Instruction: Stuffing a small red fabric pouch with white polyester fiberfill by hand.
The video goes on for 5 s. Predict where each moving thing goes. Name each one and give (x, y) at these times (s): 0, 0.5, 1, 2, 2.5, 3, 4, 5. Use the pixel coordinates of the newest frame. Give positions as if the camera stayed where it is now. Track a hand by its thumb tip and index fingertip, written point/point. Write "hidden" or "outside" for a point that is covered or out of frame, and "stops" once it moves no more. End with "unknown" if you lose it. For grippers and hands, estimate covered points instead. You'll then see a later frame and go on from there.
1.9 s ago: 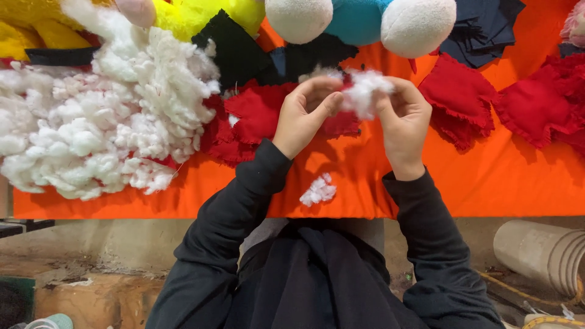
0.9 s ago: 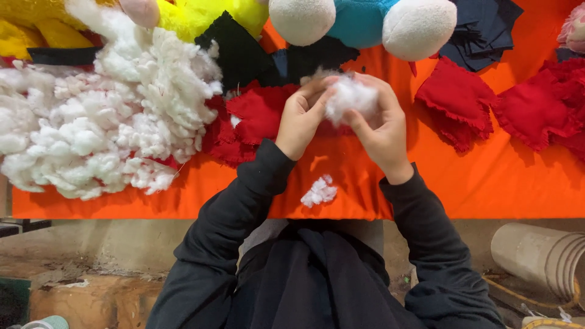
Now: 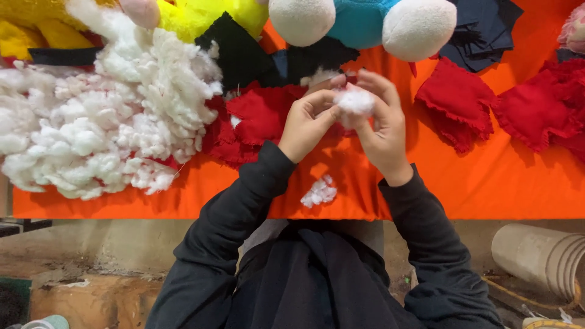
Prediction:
wad of white fiberfill: (355, 101) (361, 94) (353, 95) (342, 96) (368, 98) (367, 95) (359, 91) (357, 106)
left hand: (348, 104)/(350, 95) (339, 96)/(341, 90) (338, 98)/(340, 85) (349, 101)/(350, 87) (342, 102)/(343, 92) (337, 97)/(339, 89) (337, 96)/(337, 79) (348, 111)/(349, 99)
right hand: (348, 108)/(348, 90) (396, 81)/(399, 76) (388, 95)/(384, 84) (348, 111)/(348, 95) (399, 99)/(410, 87) (399, 91)/(404, 85) (398, 83)/(417, 78) (360, 115)/(357, 98)

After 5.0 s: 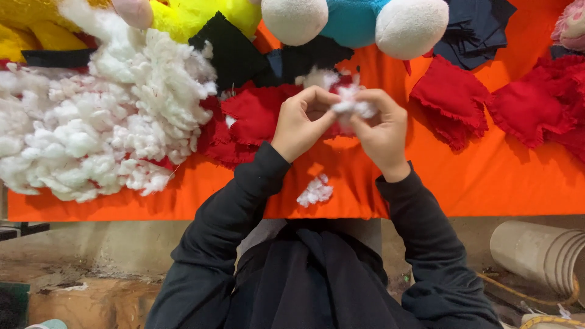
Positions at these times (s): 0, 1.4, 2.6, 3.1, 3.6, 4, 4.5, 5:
small red fabric pouch: (336, 130) (336, 130) (336, 130) (336, 130) (340, 108) (341, 90) (330, 106) (326, 112)
wad of white fiberfill: (352, 104) (358, 92) (402, 80) (347, 104) (434, 80) (418, 88) (399, 90) (379, 109)
left hand: (343, 110)/(344, 98) (340, 99)/(328, 77) (334, 101)/(333, 78) (344, 116)/(344, 88) (343, 133)/(349, 104) (327, 99)/(341, 86) (319, 86)/(325, 76) (322, 86)/(326, 75)
right hand: (355, 114)/(352, 97) (370, 92)/(387, 83) (402, 77)/(406, 67) (349, 99)/(355, 89) (435, 86)/(445, 67) (420, 80)/(429, 75) (401, 95)/(399, 74) (357, 110)/(352, 98)

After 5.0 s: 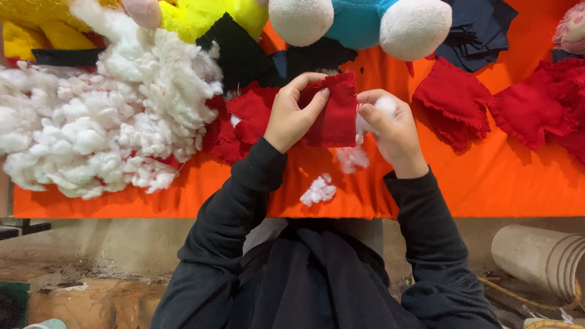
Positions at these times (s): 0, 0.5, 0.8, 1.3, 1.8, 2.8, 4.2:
small red fabric pouch: (331, 111) (345, 103) (333, 99) (333, 90) (325, 85) (320, 77) (331, 94)
wad of white fiberfill: (382, 110) (383, 107) (375, 112) (395, 104) (359, 108) (347, 102) (362, 120)
left hand: (326, 87)/(330, 76) (353, 107)/(341, 99) (353, 112)/(343, 115) (340, 98)/(339, 98) (347, 104)/(348, 96) (337, 97)/(327, 85) (333, 97)/(338, 93)
right hand: (361, 111)/(355, 99) (365, 95)/(363, 99) (355, 101)/(352, 108) (389, 88)/(391, 83) (366, 105)/(372, 91) (352, 109)/(343, 117) (355, 118)/(349, 111)

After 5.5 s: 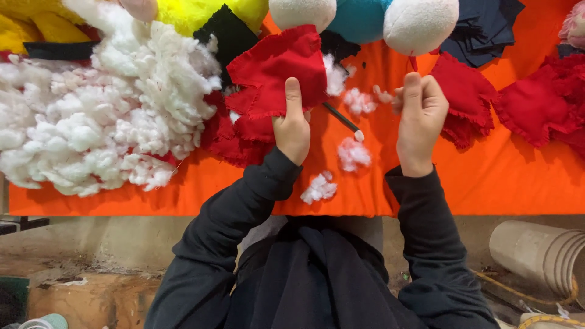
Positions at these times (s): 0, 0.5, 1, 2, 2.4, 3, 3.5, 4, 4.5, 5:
small red fabric pouch: (277, 75) (316, 80) (327, 83) (333, 70) (343, 82) (352, 81) (359, 83) (360, 86) (357, 81) (347, 67)
left hand: (301, 87)/(308, 80) (327, 95)/(328, 82) (351, 95)/(347, 93) (327, 90)/(326, 81) (349, 105)/(348, 93) (329, 84)/(325, 72) (340, 97)/(336, 90) (362, 113)/(358, 98) (346, 97)/(339, 94) (336, 85)/(329, 78)
right hand: (414, 74)/(401, 95) (353, 106)/(340, 111) (385, 103)/(328, 98) (400, 107)/(357, 70) (386, 103)/(334, 90) (371, 96)/(345, 87) (395, 98)/(347, 115) (358, 109)/(348, 126) (359, 100)/(351, 97) (368, 94)/(373, 88)

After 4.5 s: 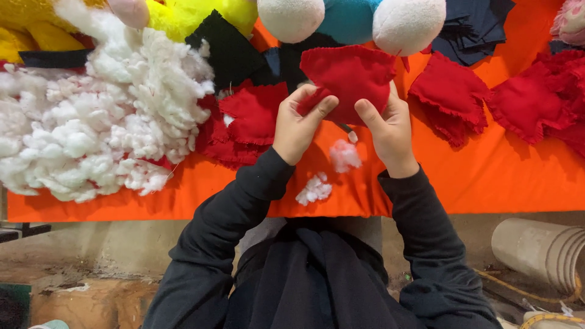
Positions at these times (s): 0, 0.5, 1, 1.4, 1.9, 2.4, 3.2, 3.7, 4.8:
small red fabric pouch: (349, 82) (339, 69) (344, 88) (281, 55) (314, 76) (321, 81) (315, 78) (319, 81) (333, 94)
tuft of white fiberfill: (345, 156) (345, 156) (345, 156) (345, 156) (351, 125) (378, 86) (365, 103) (366, 101) hidden
small wisp of white fiberfill: (356, 109) (356, 109) (350, 105) (347, 101) hidden hidden hidden hidden hidden
left hand: (339, 98)/(332, 96) (328, 86)/(322, 80) (342, 114)/(327, 109) (275, 63)/(283, 79) (322, 76)/(310, 71) (318, 75)/(307, 69) (319, 73)/(305, 65) (322, 77)/(308, 69) (334, 96)/(322, 74)
right hand: (351, 101)/(343, 98) (359, 95)/(365, 88) (355, 106)/(351, 102) (356, 99)/(353, 99) (345, 114)/(347, 105) (378, 100)/(382, 70) (366, 108)/(362, 103) (361, 101)/(372, 94) (369, 109)/(359, 95)

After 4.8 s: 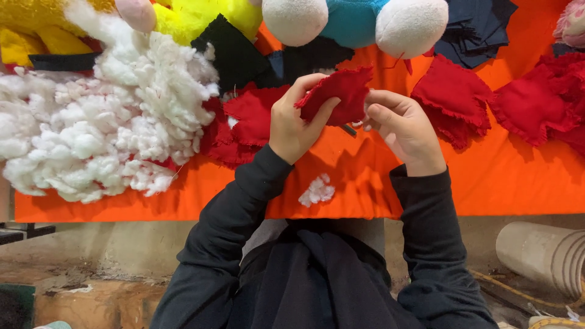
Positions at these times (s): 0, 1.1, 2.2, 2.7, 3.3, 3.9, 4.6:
small red fabric pouch: (336, 96) (338, 95) (333, 96) (336, 109) (341, 93) (346, 110) (357, 103)
left hand: (337, 98)/(326, 76) (349, 102)/(340, 86) (344, 96)/(336, 86) (358, 117)/(349, 101) (335, 95)/(325, 77) (352, 111)/(344, 95) (345, 104)/(338, 78)
right hand: (372, 111)/(362, 97) (362, 107)/(387, 83) (371, 109)/(346, 95) (392, 98)/(330, 108) (350, 108)/(351, 115) (398, 96)/(345, 68) (370, 91)/(355, 86)

